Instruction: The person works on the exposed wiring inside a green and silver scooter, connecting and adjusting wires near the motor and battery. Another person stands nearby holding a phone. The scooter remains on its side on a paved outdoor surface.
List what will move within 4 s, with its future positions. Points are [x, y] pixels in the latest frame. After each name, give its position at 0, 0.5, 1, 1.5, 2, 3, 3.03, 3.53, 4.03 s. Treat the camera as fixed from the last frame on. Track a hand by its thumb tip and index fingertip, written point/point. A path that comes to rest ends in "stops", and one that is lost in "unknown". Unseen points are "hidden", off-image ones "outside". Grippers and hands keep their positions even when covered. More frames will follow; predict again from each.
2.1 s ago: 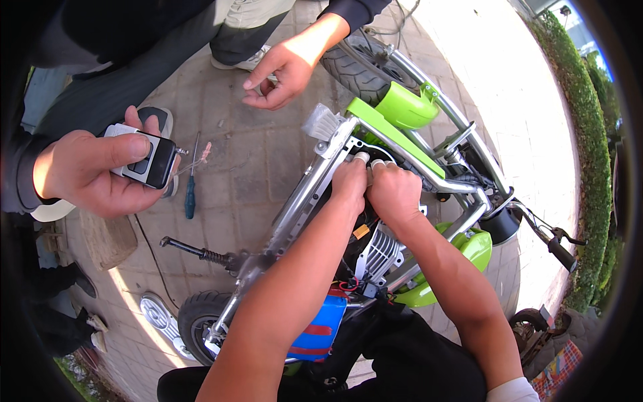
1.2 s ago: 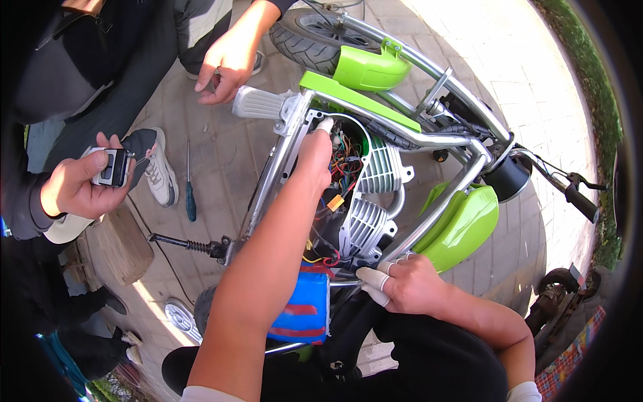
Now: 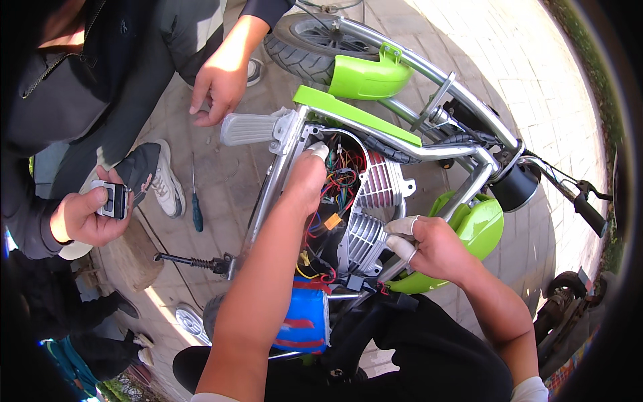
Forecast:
bundle of multicolored wires: [342, 179] [326, 199] [334, 186] [347, 182] [346, 186] stops
left hand: [320, 146]/[328, 145] [325, 171]/[331, 158] [334, 171]/[340, 160] [325, 164]/[322, 159] stops
right hand: [390, 243]/[390, 233] [339, 194]/[330, 176] [350, 197]/[347, 185] [343, 151]/[339, 147] [346, 151]/[343, 149] [348, 150]/[341, 149] stops

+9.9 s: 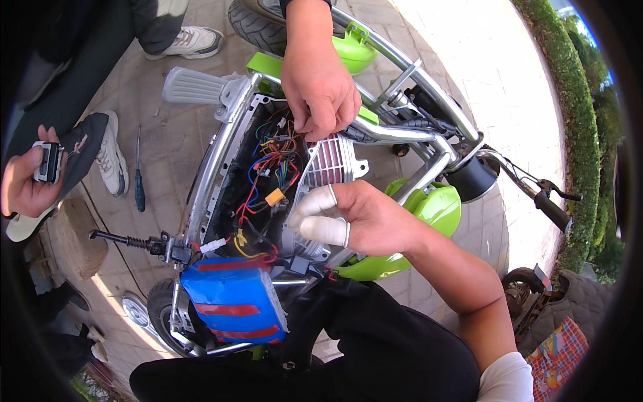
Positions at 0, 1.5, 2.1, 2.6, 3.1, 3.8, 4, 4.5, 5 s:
right hand: [299, 228]/[293, 227] [301, 238]/[295, 232] [305, 241]/[299, 236] [319, 248]/[309, 242] [311, 251]/[305, 244] [316, 249]/[309, 245] [313, 251]/[307, 246] [311, 191]/[311, 182] [310, 185]/[309, 183]

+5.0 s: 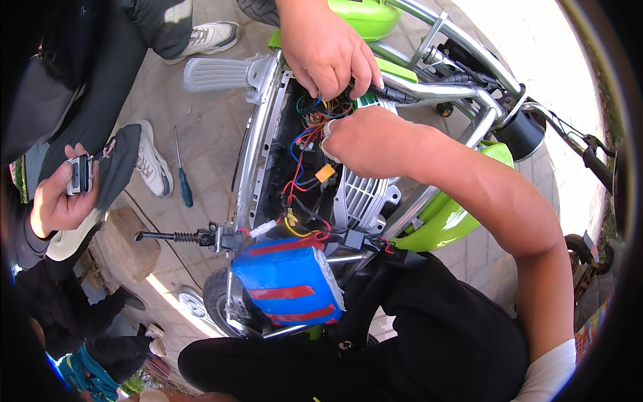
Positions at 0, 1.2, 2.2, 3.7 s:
right hand: [355, 156]/[354, 154] [356, 170]/[349, 158] [357, 173]/[349, 167] [418, 198]/[415, 174]

